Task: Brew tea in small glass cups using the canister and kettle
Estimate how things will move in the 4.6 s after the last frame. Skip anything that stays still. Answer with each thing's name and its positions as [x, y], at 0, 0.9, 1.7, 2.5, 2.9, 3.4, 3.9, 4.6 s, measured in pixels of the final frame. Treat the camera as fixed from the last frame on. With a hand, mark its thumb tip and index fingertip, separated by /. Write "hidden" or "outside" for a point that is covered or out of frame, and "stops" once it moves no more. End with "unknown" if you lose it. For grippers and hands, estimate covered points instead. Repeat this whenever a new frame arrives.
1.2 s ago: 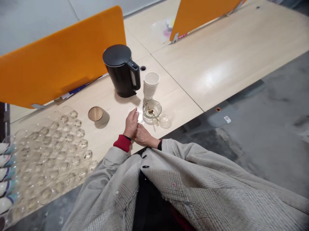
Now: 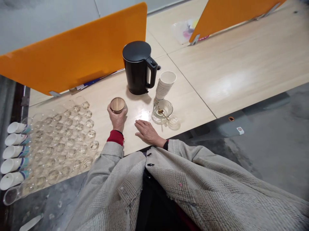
small clear cup: [174, 121] [174, 121] [176, 123] [181, 124] [196, 116] [140, 125] [128, 127] [127, 127]
left hand: [126, 109]/[111, 102] [129, 137]/[124, 129] [129, 137]/[124, 129] [128, 137]/[124, 130] [128, 138]/[125, 130] [125, 138]/[123, 130] stops
right hand: [135, 134]/[133, 125] [149, 137]/[146, 131] [177, 120]/[177, 118] [179, 120]/[176, 121] [189, 120]/[186, 121] [143, 135]/[139, 135] [128, 131]/[127, 133] [117, 113]/[120, 96]

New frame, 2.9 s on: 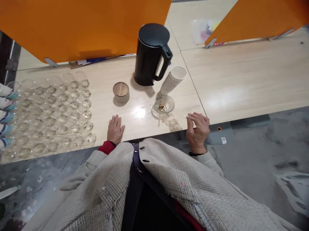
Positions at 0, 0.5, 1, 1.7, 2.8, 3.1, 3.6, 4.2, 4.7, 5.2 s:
beige tea canister: [122, 93] [122, 93] [122, 93] [122, 94] [127, 131] stops
round wooden canister lid: [121, 89] [121, 89] [121, 89] [121, 90] [127, 129] [125, 129] [126, 128] [137, 125] [142, 121] [142, 121]
small clear cup: [195, 116] [140, 114] [126, 115] stops
left hand: [124, 126]/[122, 118] [120, 125]/[120, 116] [120, 125]/[120, 117] [121, 126]/[121, 117] [116, 125]/[116, 117] [121, 136]/[117, 123] [130, 136]/[123, 122] stops
right hand: [188, 118]/[185, 118] [142, 123]/[138, 123] [125, 118]/[123, 120] [118, 98]/[124, 81] [125, 138]/[126, 121] [122, 140]/[125, 119] [120, 137]/[124, 118] [133, 132]/[138, 114] [137, 124]/[142, 113] [160, 124]/[167, 119]

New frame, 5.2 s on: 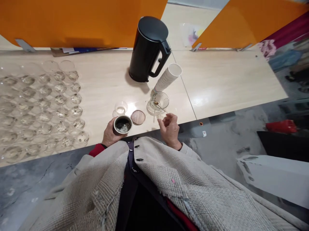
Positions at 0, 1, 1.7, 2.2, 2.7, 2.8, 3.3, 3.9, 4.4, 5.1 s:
small gold spoon: [160, 107] [160, 101] [160, 101] [160, 100] [161, 101] [159, 103] [161, 102] [164, 102] [129, 123] [126, 124]
right hand: [157, 119]/[163, 115] [165, 102]/[161, 103] [166, 103]/[162, 103] [166, 106]/[161, 104] [167, 106]/[162, 104] [163, 107]/[159, 106] [173, 103]/[171, 104] [177, 106]/[175, 106] [141, 117]/[139, 119] [138, 117]/[136, 119]

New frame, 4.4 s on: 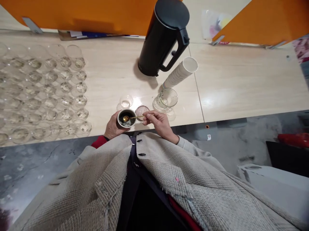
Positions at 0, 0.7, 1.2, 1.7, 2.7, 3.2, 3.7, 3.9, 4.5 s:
round wooden canister lid: [142, 112] [142, 112] [142, 112] [142, 112] [142, 112] [142, 112] [146, 112] [136, 117] [126, 120]
small gold spoon: [133, 117] [128, 118] [132, 101] [129, 104] [169, 101] [166, 102] stops
right hand: [146, 113]/[144, 115] [143, 113]/[141, 114] [147, 110]/[141, 109] [139, 111]/[133, 109] [175, 103]/[174, 103] [149, 118]/[151, 107] [139, 119]/[144, 103] [131, 127]/[133, 106] [121, 132]/[122, 112]

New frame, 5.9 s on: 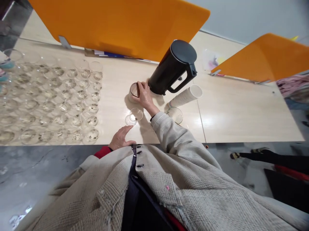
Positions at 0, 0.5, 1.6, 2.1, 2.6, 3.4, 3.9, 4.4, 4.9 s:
black electric kettle: [173, 67] [173, 67] [173, 67] [171, 67] [169, 66] [169, 88] [173, 92] [198, 89] [178, 115]
left hand: [134, 142]/[133, 126] [134, 140]/[132, 126] [127, 125]/[124, 114] [127, 125]/[125, 114] [128, 125]/[125, 115] [128, 126]/[126, 116] [128, 126]/[127, 116] [128, 126]/[126, 116] [135, 135]/[136, 123]
right hand: [132, 97]/[136, 82] [155, 88]/[162, 78] [186, 83]/[194, 72] [184, 69]/[186, 71] [176, 64]/[170, 74] [183, 91]/[176, 98] [190, 95]/[184, 108] [225, 103]/[214, 123] unknown

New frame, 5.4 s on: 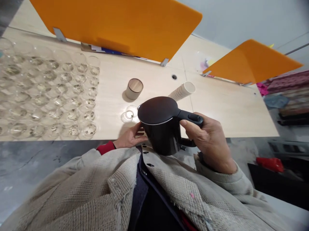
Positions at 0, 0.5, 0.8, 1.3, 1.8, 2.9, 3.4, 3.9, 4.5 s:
black electric kettle: [162, 124] [156, 125] [155, 125] [155, 126] [154, 125] [181, 108] [185, 70] [173, 65] [167, 69]
left hand: [148, 139]/[149, 124] [146, 137]/[146, 128] [146, 137]/[146, 128] [146, 137]/[147, 129] [146, 136]/[146, 128] [125, 125]/[126, 122] [120, 122]/[120, 115] stops
right hand: [179, 120]/[189, 129] [170, 116]/[179, 123] [168, 115]/[176, 122] [168, 114]/[178, 123] [167, 113]/[176, 122] [216, 112]/[217, 127] [222, 72]/[208, 87] [191, 64]/[182, 73] [184, 71]/[180, 80]

